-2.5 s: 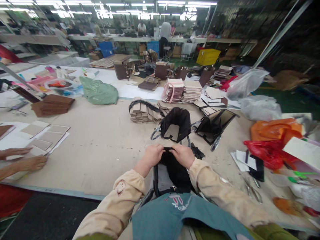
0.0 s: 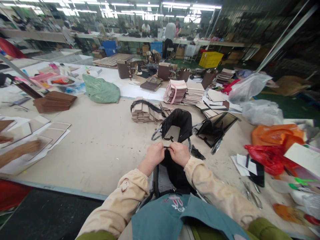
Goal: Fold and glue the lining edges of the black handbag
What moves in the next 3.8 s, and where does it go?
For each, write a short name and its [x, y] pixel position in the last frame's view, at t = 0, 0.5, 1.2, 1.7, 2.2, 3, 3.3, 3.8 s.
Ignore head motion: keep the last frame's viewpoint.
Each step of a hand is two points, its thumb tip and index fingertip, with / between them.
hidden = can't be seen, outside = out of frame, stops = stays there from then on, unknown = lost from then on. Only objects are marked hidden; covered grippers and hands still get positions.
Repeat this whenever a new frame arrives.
right hand: [169, 148]/[170, 150] [169, 148]/[169, 150] [168, 149]/[169, 150] [168, 149]/[167, 149] [166, 149]/[164, 148] stops

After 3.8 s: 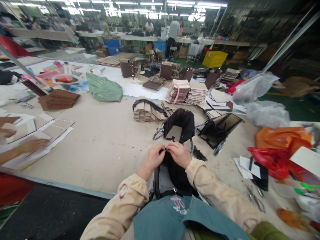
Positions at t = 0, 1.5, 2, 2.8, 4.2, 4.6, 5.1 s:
right hand: [169, 149]/[166, 150] [170, 149]/[167, 142] [169, 149]/[168, 145] [171, 148]/[168, 146] [168, 149]/[170, 149] [169, 151]/[171, 149] [170, 149]/[166, 147]

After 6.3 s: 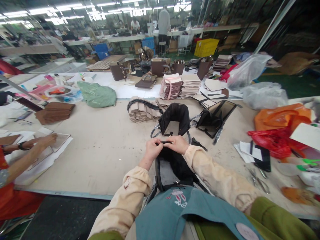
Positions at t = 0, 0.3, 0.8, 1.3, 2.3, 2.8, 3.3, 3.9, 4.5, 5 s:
left hand: [161, 144]/[161, 146] [161, 146]/[161, 146] [158, 145]/[158, 140] [158, 143]/[158, 140] [158, 143]/[159, 140] [158, 142]/[160, 142] [159, 142]/[161, 141] [159, 143]/[160, 144] stops
right hand: [164, 143]/[163, 142] [164, 142]/[166, 144] [166, 142]/[168, 144] [165, 142]/[168, 144] [165, 142]/[167, 143] [164, 142]/[167, 144] [164, 142]/[166, 144] [162, 143]/[163, 145] [162, 144]/[162, 146] [165, 151]/[163, 140]

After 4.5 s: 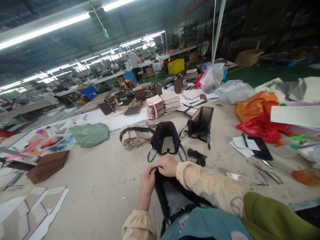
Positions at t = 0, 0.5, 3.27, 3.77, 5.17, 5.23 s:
right hand: [160, 167]/[161, 169] [165, 174]/[160, 162] unknown

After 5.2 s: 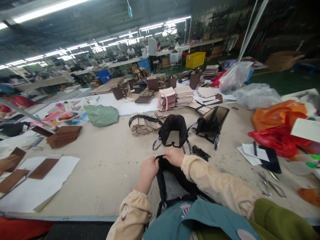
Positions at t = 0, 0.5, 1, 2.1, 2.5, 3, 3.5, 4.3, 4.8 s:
black handbag with black lining: [175, 183] [176, 182] [178, 181] [133, 179] [143, 180] [159, 180] [171, 175] [175, 174] [163, 172]
right hand: [163, 156]/[166, 157] [166, 157]/[168, 156] [176, 162]/[181, 164] [162, 200]/[156, 189] [178, 159]/[174, 144] [177, 170]/[176, 179] [179, 167]/[180, 175] [181, 172]/[178, 164] unknown

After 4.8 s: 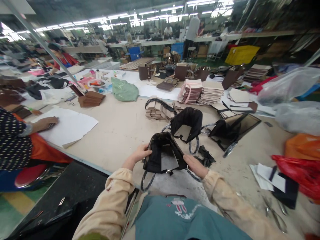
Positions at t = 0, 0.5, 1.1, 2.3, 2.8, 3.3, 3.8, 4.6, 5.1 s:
black handbag with black lining: [164, 155] [174, 159] [185, 169] [183, 162] stops
left hand: [152, 152]/[154, 147] [161, 170]/[157, 157] [165, 171]/[168, 160] [160, 171]/[166, 162] [160, 173]/[167, 163] [162, 173]/[166, 162] [161, 173]/[165, 162] [158, 172]/[157, 172] [158, 171]/[157, 173]

